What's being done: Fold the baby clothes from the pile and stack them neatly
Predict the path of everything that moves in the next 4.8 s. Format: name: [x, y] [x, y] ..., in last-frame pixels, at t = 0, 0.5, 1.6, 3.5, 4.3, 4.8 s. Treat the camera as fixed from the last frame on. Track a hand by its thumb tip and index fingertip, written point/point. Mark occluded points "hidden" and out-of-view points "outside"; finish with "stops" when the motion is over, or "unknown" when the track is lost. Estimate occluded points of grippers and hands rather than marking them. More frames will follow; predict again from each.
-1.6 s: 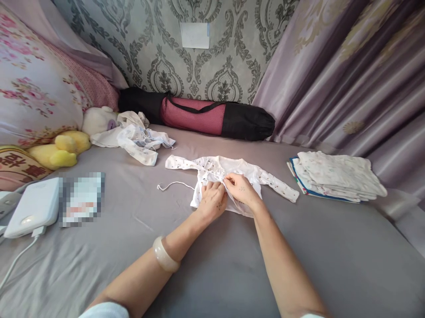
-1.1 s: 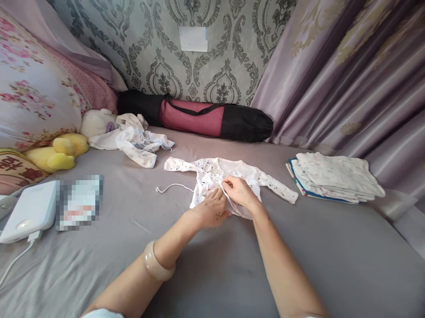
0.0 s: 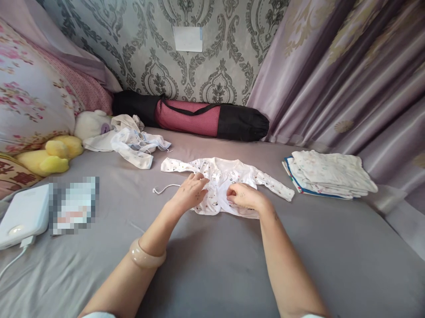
left hand: [205, 191]/[209, 186] [207, 182]/[212, 181] [217, 185]/[221, 177] [166, 164]/[167, 153] [168, 161]/[167, 152] [167, 158]/[166, 149]
right hand: [229, 200]/[228, 199] [236, 180]/[234, 184] [227, 172]/[225, 171] unknown

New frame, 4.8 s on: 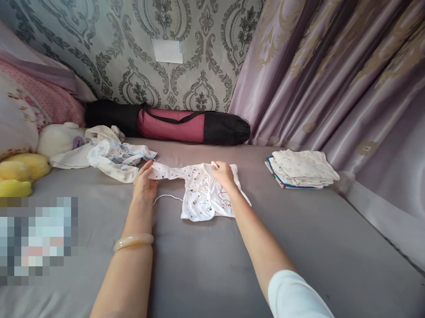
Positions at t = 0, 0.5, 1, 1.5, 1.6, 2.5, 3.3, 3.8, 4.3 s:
right hand: [214, 166]/[213, 169] [226, 171]/[225, 164] [218, 174]/[222, 167] [209, 174]/[209, 175] [207, 173]/[208, 176] [189, 177]/[191, 169] [225, 179]/[228, 171] [235, 169]/[232, 168] [235, 168]/[229, 172]

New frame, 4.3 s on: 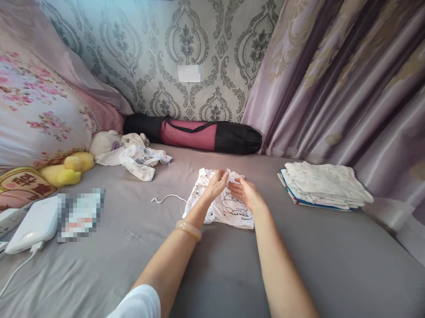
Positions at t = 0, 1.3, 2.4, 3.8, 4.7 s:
left hand: [226, 171]/[226, 171] [200, 182]/[204, 176] [188, 191]/[191, 186] [209, 201]/[212, 197] [200, 203]/[207, 205]

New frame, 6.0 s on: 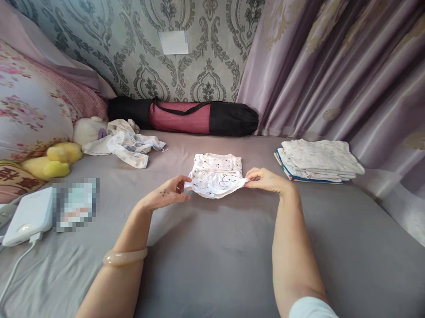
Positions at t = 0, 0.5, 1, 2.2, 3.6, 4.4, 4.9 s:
white patterned baby shirt: [216, 176] [217, 171] [218, 162] stops
left hand: [190, 195]/[192, 183] [194, 171]/[194, 172] [201, 150]/[198, 156] [198, 154]/[195, 155] [206, 155]/[209, 150] [214, 164]/[211, 158] [213, 163]/[205, 156]
right hand: [245, 186]/[244, 186] [245, 178]/[241, 179] [240, 154]/[238, 157] [241, 160]/[239, 156] [215, 157]/[215, 147] [218, 167]/[217, 160] [229, 162]/[232, 157]

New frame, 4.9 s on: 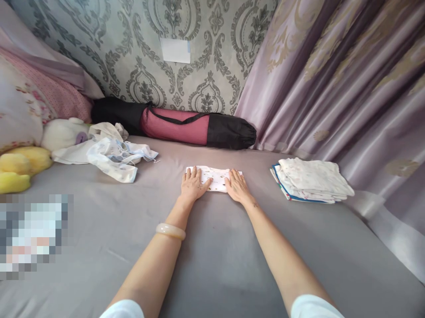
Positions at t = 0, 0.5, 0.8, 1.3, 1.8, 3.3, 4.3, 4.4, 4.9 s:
left hand: [210, 179]/[201, 170] [182, 161]/[189, 166] [176, 161]/[184, 165] [160, 161]/[172, 162] [175, 159]/[183, 161] [196, 170]/[195, 162] [187, 170]/[196, 166] [199, 171]/[208, 164] [202, 172]/[201, 166]
right hand: [227, 178]/[229, 171] [226, 179]/[230, 172] [205, 177]/[208, 166] [187, 177]/[191, 165] [196, 173]/[202, 166] [239, 176]/[237, 170] [243, 177]/[236, 172] [232, 175]/[229, 165] [223, 179]/[228, 169]

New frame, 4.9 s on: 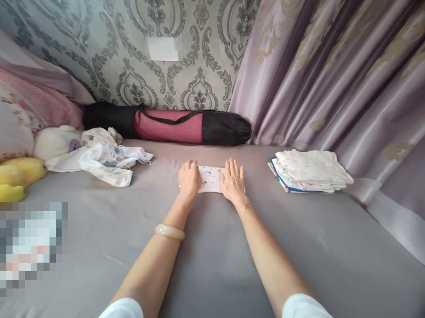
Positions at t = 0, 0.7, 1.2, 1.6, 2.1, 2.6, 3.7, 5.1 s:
white patterned baby shirt: [212, 179] [213, 181] [213, 180] [213, 179] [212, 180] [212, 181] [210, 180] [336, 239]
left hand: [198, 171]/[197, 166] [191, 171]/[191, 173] [185, 171]/[187, 170] [194, 171]/[195, 168] [210, 177]/[208, 167] [201, 175]/[195, 168] [191, 177]/[189, 168] [314, 224]/[308, 228]
right hand: [220, 177]/[225, 167] [236, 176]/[235, 177] [239, 174]/[238, 174] [232, 175]/[228, 168] [215, 180]/[215, 170] [225, 179]/[228, 171] [235, 184]/[238, 173] [383, 230]/[371, 227]

